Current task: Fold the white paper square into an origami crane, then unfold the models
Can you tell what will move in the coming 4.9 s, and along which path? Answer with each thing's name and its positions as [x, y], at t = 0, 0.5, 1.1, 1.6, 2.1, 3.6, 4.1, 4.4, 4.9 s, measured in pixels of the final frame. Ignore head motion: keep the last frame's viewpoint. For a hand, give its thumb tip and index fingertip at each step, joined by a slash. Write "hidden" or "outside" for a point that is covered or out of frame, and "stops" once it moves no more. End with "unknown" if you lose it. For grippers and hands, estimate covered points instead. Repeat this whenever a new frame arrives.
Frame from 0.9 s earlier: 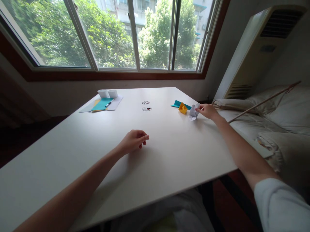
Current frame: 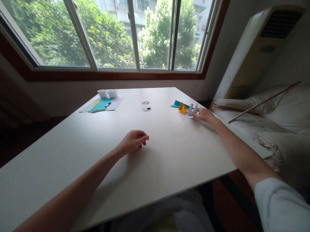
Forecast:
left hand: [150, 137]/[147, 141] [150, 137]/[148, 141] [138, 130]/[135, 132] [150, 141]/[142, 130] unknown
right hand: [191, 114]/[195, 113] [192, 111]/[194, 109] [182, 105]/[180, 100] [156, 140]/[158, 127] unknown

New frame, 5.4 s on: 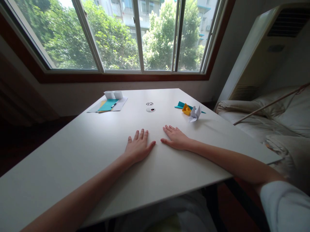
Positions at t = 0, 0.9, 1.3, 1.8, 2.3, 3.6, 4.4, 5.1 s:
white paper origami crane: [195, 114] [195, 114] [195, 114] [195, 114] [194, 114] [156, 128] [155, 130] [160, 128]

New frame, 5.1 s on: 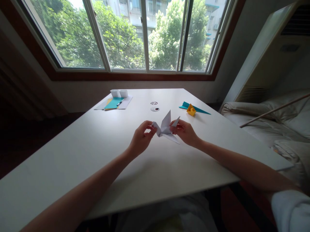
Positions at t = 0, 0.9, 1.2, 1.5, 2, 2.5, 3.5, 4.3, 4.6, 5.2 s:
white paper origami crane: [166, 128] [168, 132] [171, 130] [173, 123] [176, 119] [168, 130] [165, 129] [161, 134] [162, 134] [157, 131]
left hand: [157, 129]/[155, 129] [160, 134]/[162, 131] [156, 130]/[154, 131] [156, 135]/[155, 134] [158, 136]/[158, 139] [162, 133]/[165, 125] [161, 136]/[166, 128] [160, 134]/[161, 129] [160, 133]/[158, 129] [157, 131]/[154, 123]
right hand: [171, 129]/[170, 127] [168, 135]/[169, 132] [171, 130]/[173, 128] [175, 125]/[178, 122] [179, 117]/[181, 116] [174, 129]/[171, 127] [172, 131]/[169, 127] [170, 132]/[168, 130] [173, 126]/[170, 123] [169, 128]/[167, 126]

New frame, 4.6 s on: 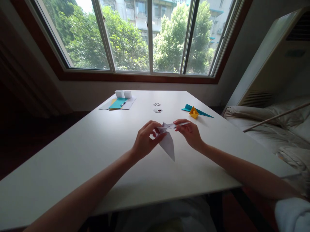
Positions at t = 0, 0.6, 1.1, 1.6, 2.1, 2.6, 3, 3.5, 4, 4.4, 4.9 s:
white paper origami crane: [167, 134] [161, 132] [165, 132] [165, 129] [165, 130] [166, 131] [169, 127] [168, 127] [167, 130] [165, 131] [164, 130]
left hand: [165, 134]/[163, 130] [162, 132]/[159, 124] [165, 135]/[164, 126] [168, 137]/[164, 125] [165, 131]/[162, 125] [167, 132]/[160, 124] [168, 132]/[162, 131] [171, 136]/[171, 135] [167, 131]/[167, 132] [167, 131]/[161, 125] [167, 132]/[165, 125]
right hand: [177, 127]/[174, 124] [173, 129]/[171, 127] [174, 141]/[169, 124] [172, 135]/[168, 126] [172, 135]/[171, 130] [172, 132]/[169, 135] [174, 126]/[172, 128] [171, 129]/[171, 130] [171, 130]/[169, 132] [170, 133]/[171, 128] [169, 137]/[167, 127]

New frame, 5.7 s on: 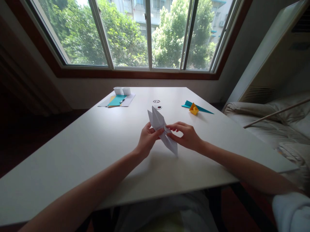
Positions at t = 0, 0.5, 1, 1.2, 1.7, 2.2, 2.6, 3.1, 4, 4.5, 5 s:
white paper origami crane: [162, 129] [163, 130] [168, 125] [167, 126] [168, 128] [167, 129] [165, 129] [163, 128] [162, 126] stops
left hand: [165, 129]/[162, 123] [165, 130]/[161, 123] [164, 130]/[156, 125] [166, 133]/[160, 132] [161, 128]/[156, 121] [163, 126]/[163, 129] [167, 133]/[161, 126] [163, 129]/[160, 123] [167, 137]/[161, 125] [168, 136]/[161, 125] [158, 124]/[157, 129]
right hand: [169, 135]/[165, 128] [170, 130]/[168, 124] [172, 125]/[171, 123] [171, 126]/[171, 124] [173, 125]/[172, 123] [174, 133]/[171, 131] [176, 131]/[170, 130] [175, 131]/[168, 127] [170, 129]/[168, 124] [171, 124]/[169, 126] [171, 129]/[171, 127]

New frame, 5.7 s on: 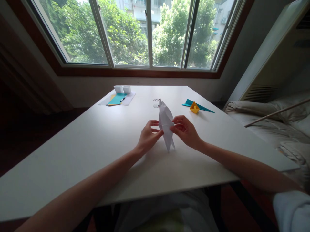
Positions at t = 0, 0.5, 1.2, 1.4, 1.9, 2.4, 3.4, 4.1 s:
white paper origami crane: [166, 124] [165, 125] [167, 129] [167, 129] [171, 132] [174, 132] [160, 127] [169, 134]
left hand: [165, 129]/[160, 123] [160, 123]/[162, 122] [160, 131]/[161, 130] [161, 129]/[160, 130] [161, 131]/[159, 131] [164, 132]/[164, 134] [151, 123]/[154, 122] [161, 131]/[162, 131]
right hand: [172, 129]/[173, 123] [177, 124]/[171, 125] [174, 124]/[168, 121] [175, 123]/[170, 122] [177, 119]/[176, 118] [176, 122]/[172, 118] [176, 145]/[169, 140] [173, 131]/[171, 129]

